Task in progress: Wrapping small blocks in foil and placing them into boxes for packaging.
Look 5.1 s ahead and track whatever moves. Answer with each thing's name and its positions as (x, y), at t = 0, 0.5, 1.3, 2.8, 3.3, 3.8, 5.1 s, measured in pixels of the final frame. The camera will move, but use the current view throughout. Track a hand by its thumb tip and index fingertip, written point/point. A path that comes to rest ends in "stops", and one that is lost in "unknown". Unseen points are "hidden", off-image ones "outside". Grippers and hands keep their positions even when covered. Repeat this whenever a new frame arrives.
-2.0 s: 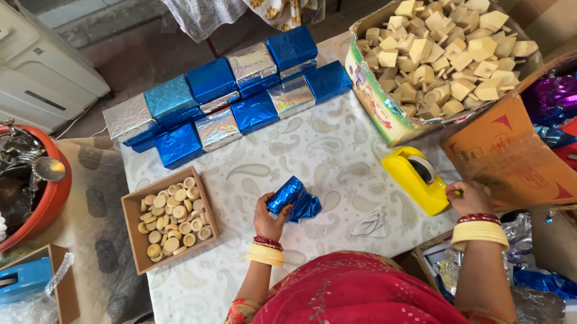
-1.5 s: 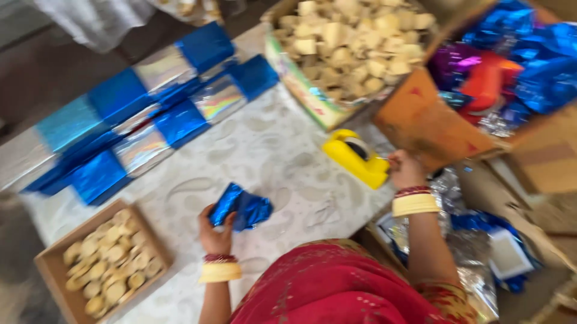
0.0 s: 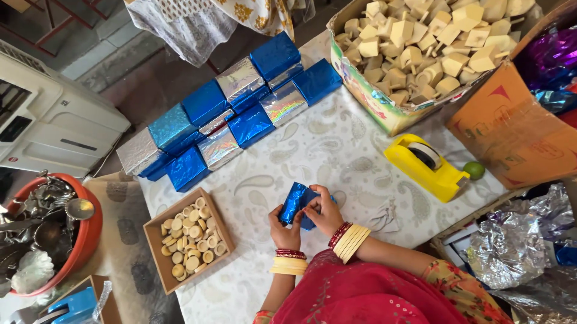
blue foil-wrapped box: (298, 204) (299, 205) (298, 206) (311, 220) stops
left hand: (300, 211)/(281, 206) (302, 213)/(284, 206) (282, 210)/(271, 207) (311, 227)/(301, 211) (315, 229)/(304, 213) (305, 230)/(301, 226) (302, 240)/(293, 215)
right hand: (305, 209)/(311, 187) (306, 209)/(312, 185) (326, 206)/(334, 184) (342, 210)/(336, 183) (323, 229)/(320, 201) (321, 228)/(318, 204) (321, 226)/(316, 206)

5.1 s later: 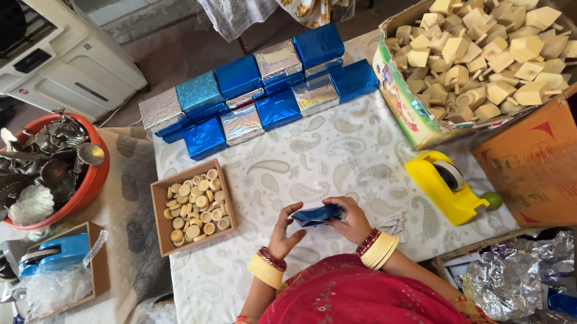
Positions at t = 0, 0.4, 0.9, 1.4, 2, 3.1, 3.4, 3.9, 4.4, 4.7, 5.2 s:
left hand: (304, 232)/(300, 206) (313, 216)/(308, 206) (312, 217)/(308, 209) (311, 212)/(306, 209) (297, 213)/(294, 203) (309, 226)/(306, 211) (311, 220)/(307, 209) (309, 218)/(306, 205) (308, 219)/(310, 209) (307, 219)/(310, 210) (305, 224)/(309, 219)
right hand: (326, 221)/(326, 201) (348, 210)/(340, 189) (330, 216)/(326, 199) (323, 217)/(320, 206) (323, 218)/(320, 208) (325, 214)/(321, 209) (324, 215)/(321, 205) (321, 222)/(320, 201) (325, 222)/(319, 202) (328, 226)/(319, 211) (330, 219)/(322, 219)

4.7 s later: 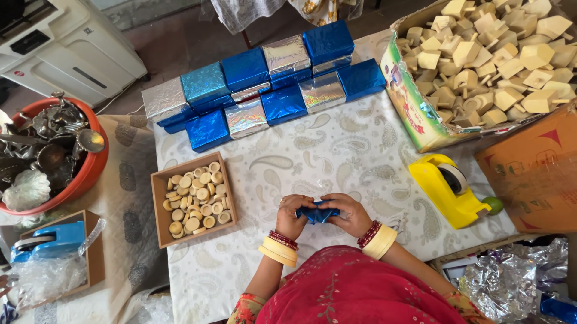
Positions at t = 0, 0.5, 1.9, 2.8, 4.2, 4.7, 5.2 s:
blue foil-wrapped box: (317, 213) (318, 208) (317, 206) (302, 193) (295, 195) (324, 198) (326, 201)
left hand: (308, 214)/(312, 206) (306, 219)/(311, 214) (316, 220)/(302, 196) (296, 194)/(286, 192) (284, 191)/(280, 191) (324, 204)/(307, 197) (326, 209)/(307, 202)
right hand: (329, 222)/(321, 207) (332, 216)/(324, 215) (325, 217)/(328, 179) (478, 204)/(481, 201) (520, 239)/(517, 232) (337, 203)/(344, 184) (339, 203)/(362, 175)

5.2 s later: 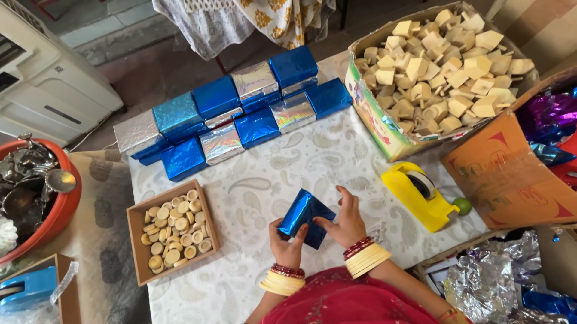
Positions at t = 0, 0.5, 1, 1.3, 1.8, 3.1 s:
blue foil-wrapped box: (306, 218) (317, 207) (314, 218) (314, 219) (293, 222) (271, 116)
left hand: (307, 225)/(288, 220) (275, 218)/(268, 207) (313, 236)/(288, 211) (297, 232)/(277, 214) (262, 222)/(251, 217) (265, 226)/(254, 220)
right hand: (318, 219)/(337, 189) (322, 225)/(325, 206) (336, 224)/(341, 210) (333, 223)/(338, 209) (318, 230)/(322, 213) (291, 134)/(288, 122)

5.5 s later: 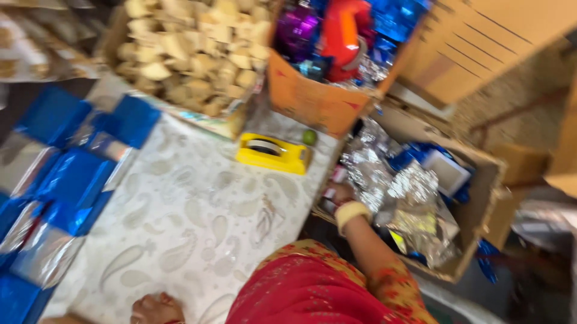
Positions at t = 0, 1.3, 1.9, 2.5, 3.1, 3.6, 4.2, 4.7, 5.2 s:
white box tray: hidden (217, 242) (183, 237) (188, 205) stops
printed box lid with grey inside: hidden (224, 265) (222, 265) (192, 268) (195, 265) (196, 259) stops
small white cloth: (264, 220) hidden hidden (268, 226) (194, 253) hidden hidden (211, 273) (200, 274)
right hand: (333, 183)/(334, 180) (235, 262)/(229, 260) (209, 263)/(201, 263) (267, 231)/(253, 219) (200, 261)/(183, 255) (210, 260)/(207, 262) (210, 262)/(203, 265) (212, 269)/(205, 271) (199, 277)/(190, 282)

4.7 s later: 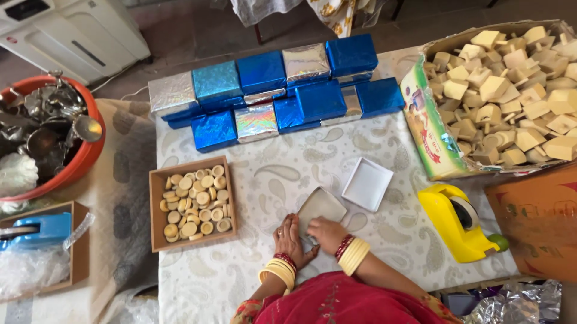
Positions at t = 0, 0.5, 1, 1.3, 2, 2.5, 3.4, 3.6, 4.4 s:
printed box lid with grey inside: (319, 212) (318, 215) (318, 214) (315, 219) (310, 212) (306, 205) (318, 210) stops
small white cloth: (309, 236) (305, 229) (301, 222) (319, 206) (320, 215) (345, 209) (326, 222) (312, 197) (302, 224)
left hand: (316, 251)/(293, 217) (315, 251)/(291, 218) (317, 249)/(293, 217) (317, 249)/(295, 218) (313, 246)/(302, 226) (278, 212)/(282, 213) (322, 241)/(294, 209) stops
right hand: (316, 235)/(310, 231) (306, 231)/(299, 227) (309, 229)/(302, 222) (323, 212)/(315, 203) (327, 224)/(320, 220) (349, 217)/(346, 211) (328, 223)/(320, 221) (316, 206)/(309, 201) (308, 226)/(301, 221)

